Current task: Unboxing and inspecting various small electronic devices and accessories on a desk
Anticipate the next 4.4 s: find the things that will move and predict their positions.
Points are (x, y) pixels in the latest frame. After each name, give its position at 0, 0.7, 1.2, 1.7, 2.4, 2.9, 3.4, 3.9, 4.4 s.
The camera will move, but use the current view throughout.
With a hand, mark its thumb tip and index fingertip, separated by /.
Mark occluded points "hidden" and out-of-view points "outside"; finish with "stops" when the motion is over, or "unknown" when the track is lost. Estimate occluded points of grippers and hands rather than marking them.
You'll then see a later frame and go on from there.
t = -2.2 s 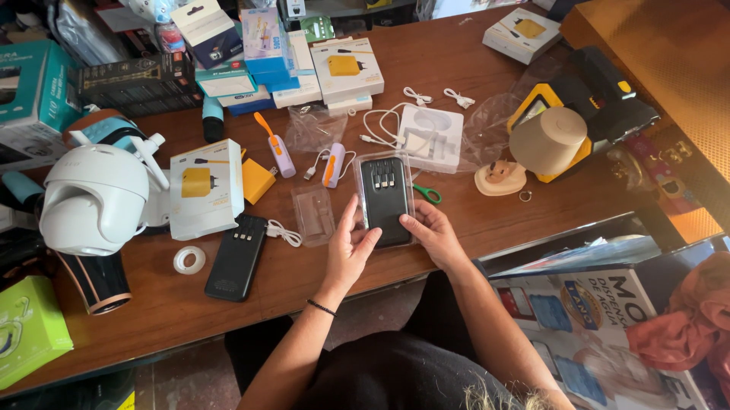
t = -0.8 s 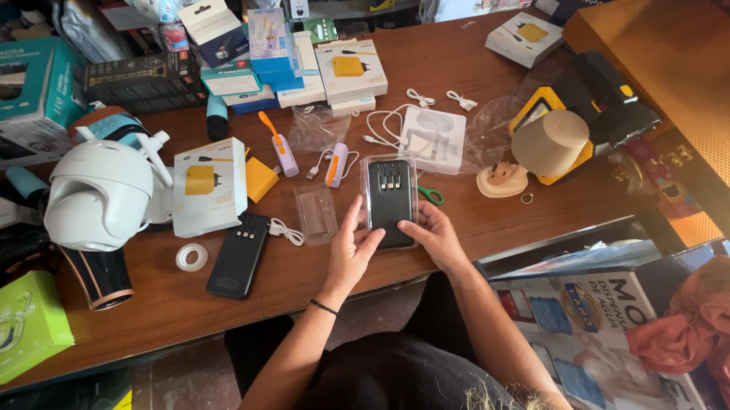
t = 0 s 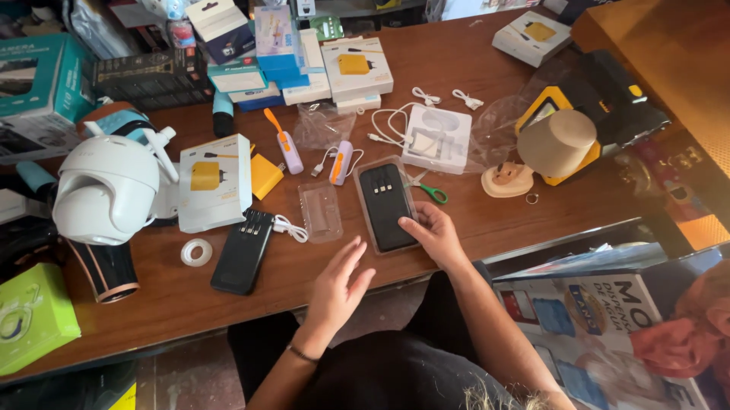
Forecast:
black power bank in clear tray: (387, 206) (379, 216) (378, 212) (386, 198) (409, 183) stops
black power bank: (243, 252) (253, 247) (260, 243) (252, 248) stops
small clear plastic tray: (322, 213) (322, 213) (322, 213) (323, 204) (325, 210) (315, 216) (346, 233) (335, 243) (340, 243)
left hand: (371, 269)/(362, 240) (270, 262)/(237, 243) (290, 263)/(260, 242) (340, 236)/(333, 216) (358, 235)/(334, 235) (310, 226)/(306, 240) (322, 235)/(323, 245) (326, 248)/(314, 234) (332, 248)/(310, 226)
right hand: (400, 219)/(402, 205) (393, 230)/(406, 200) (375, 250)/(388, 210) (384, 239)/(383, 219) (392, 229)/(399, 206) (376, 247)/(383, 222) (367, 240)/(374, 205) (363, 171)/(349, 148) (349, 177)/(350, 159)

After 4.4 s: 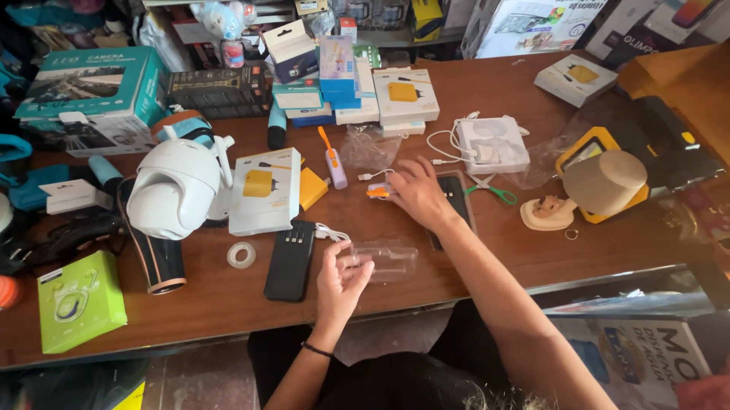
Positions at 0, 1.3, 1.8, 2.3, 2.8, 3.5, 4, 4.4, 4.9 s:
small clear plastic tray: (382, 262) (373, 153) (373, 154) (372, 155) (382, 158) (386, 156) (380, 156) (374, 169) (376, 169)
lilac mini power bank with orange strap: (382, 191) (378, 159) (376, 157) (374, 156) (378, 161) (384, 160) (382, 157) (377, 170) (377, 170)
left hand: (370, 265)/(350, 242) (343, 151)/(348, 140) (348, 153)/(355, 138) (377, 171)/(358, 138) (378, 174)/(363, 149) (389, 176)/(368, 144) (374, 167)/(348, 142) (369, 168)/(352, 156) (367, 164)/(345, 151)
right hand: (388, 198)/(392, 181) (383, 180)/(390, 155) (381, 174)/(381, 148) (381, 171)/(380, 149) (390, 159)/(396, 126) (399, 154)/(405, 131) (394, 160)/(402, 135) (387, 170)/(392, 143) (389, 168)/(393, 142)

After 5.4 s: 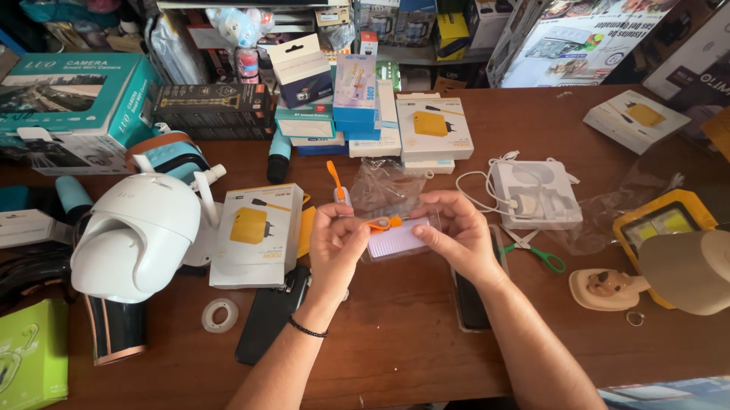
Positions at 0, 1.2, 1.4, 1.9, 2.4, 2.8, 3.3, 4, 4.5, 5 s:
small clear plastic tray: (401, 232) (396, 284) stops
lilac mini power bank with orange strap: (398, 238) (396, 290) stops
small bundled white cable: (573, 179) (573, 179) (573, 179) (573, 179) (573, 179) (573, 179) (573, 179) (573, 179) (549, 163) (573, 149)
white packaging tray with charger: (536, 194) (536, 194) (536, 194) (536, 194) (536, 194) (536, 194) (536, 194) (518, 194) stops
left hand: (366, 228)/(349, 212) (402, 288)/(383, 257) (367, 232)/(365, 230) (318, 204)/(323, 201) (321, 290)/(322, 285) (326, 281)/(338, 263) (421, 261)/(419, 254) (416, 267)/(411, 262) (421, 264)/(415, 258) (394, 227)/(393, 226)
right hand: (416, 229)/(424, 198) (408, 252)/(413, 245) (422, 216)/(422, 212) (428, 205)/(429, 205) (420, 205)/(424, 205) (419, 206)/(426, 207) (482, 186)/(534, 160) (493, 201)/(519, 184) (546, 165)/(549, 157) (576, 154)/(577, 145)

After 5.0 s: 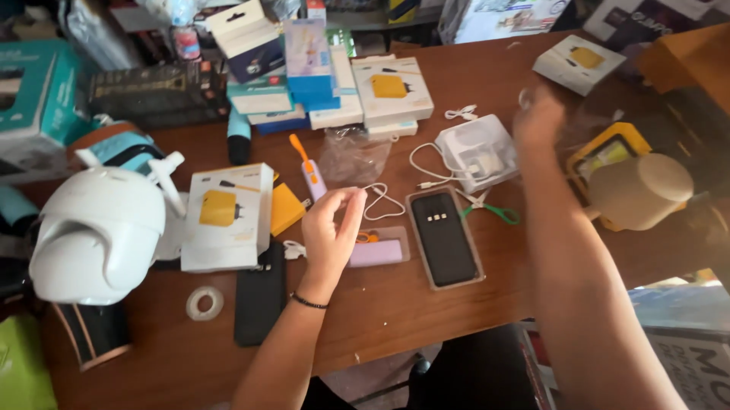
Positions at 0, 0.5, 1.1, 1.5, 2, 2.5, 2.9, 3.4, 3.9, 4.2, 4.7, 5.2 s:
small bundled white cable: (525, 99) (359, 225) (368, 240) (368, 240) (368, 236) (363, 217) (364, 229) (364, 237) stops
left hand: (364, 195)/(362, 194) (359, 190)/(357, 187) (356, 249)/(353, 236) (350, 251)/(352, 242) (350, 234)/(352, 230) (369, 222)/(372, 197) (374, 236)/(367, 170) (354, 244)/(354, 228) (351, 246)/(355, 240) (349, 246)/(354, 241) (352, 244)/(354, 241) (355, 242)/(355, 238)
right hand: (529, 104)/(528, 96) (387, 231)/(365, 228) (387, 241)/(377, 221) (378, 247)/(375, 229) (379, 243)/(377, 235) (378, 242)/(374, 235) (382, 238)/(374, 226) (381, 244)/(377, 238) stops

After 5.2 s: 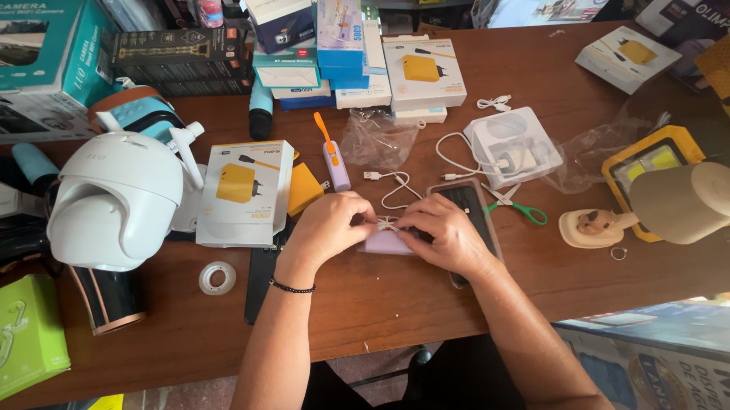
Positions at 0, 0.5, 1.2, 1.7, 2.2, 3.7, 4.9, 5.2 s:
left hand: (371, 229)/(372, 225) (372, 225)/(370, 224) (352, 197)/(363, 200) (339, 185)/(348, 164) (336, 191)/(345, 167) (346, 200)/(335, 168) (397, 227)/(391, 174) (386, 268)/(388, 216)
right hand: (398, 234)/(397, 225) (395, 239)/(395, 221) (394, 244)/(397, 213) (396, 239)/(398, 211) (392, 250)/(396, 212) (391, 264)/(393, 213) (503, 167)/(509, 158) (491, 168)/(499, 157)

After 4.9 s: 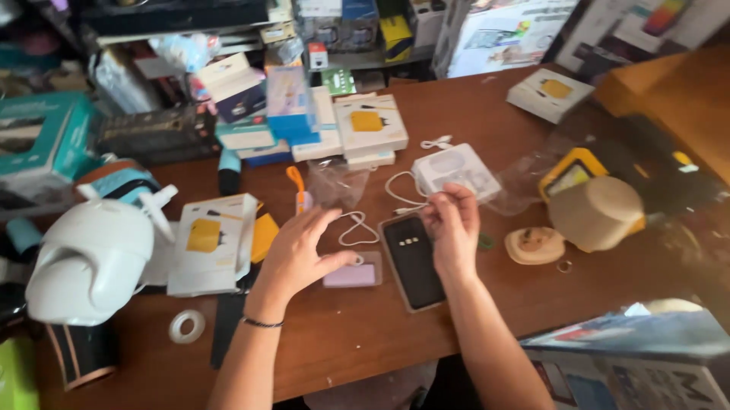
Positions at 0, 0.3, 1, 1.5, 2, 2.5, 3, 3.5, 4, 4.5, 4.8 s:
black power bank in clear tray: (413, 261) (413, 261) (413, 261) (413, 261) (413, 261) (413, 261) (413, 261) (413, 261) (413, 261) (415, 262) (399, 283)
small clear plastic tray: (352, 270) (358, 268) (349, 280) (343, 294) (295, 325) (288, 331) (283, 323) (277, 316) stops
lilac mini power bank with orange strap: (350, 276) (356, 274) (351, 286) (347, 296) (299, 327) (294, 332) (287, 326) (281, 315) stops
small bundled white cable: (356, 260) (348, 257) (337, 270) (333, 285) (284, 320) (277, 329) (269, 328) (265, 319) (269, 335) stops
left hand: (350, 260)/(340, 213) (348, 300)/(348, 251) (350, 309)/(331, 265) (350, 321)/(325, 283) (305, 345)/(268, 320) (304, 338)/(255, 323) (298, 329)/(251, 315) (295, 316)/(252, 303) (315, 315)/(274, 301) (385, 339)/(358, 296) (403, 346)/(385, 292)
right hand: (439, 198)/(445, 190) (431, 199)/(438, 189) (421, 198)/(428, 188) (423, 194)/(432, 185) (424, 196)/(432, 188) (426, 196)/(432, 189) (425, 196)/(434, 187) (428, 194)/(436, 185) (437, 192)/(445, 184) (407, 277)/(437, 240) (400, 299)/(417, 264)

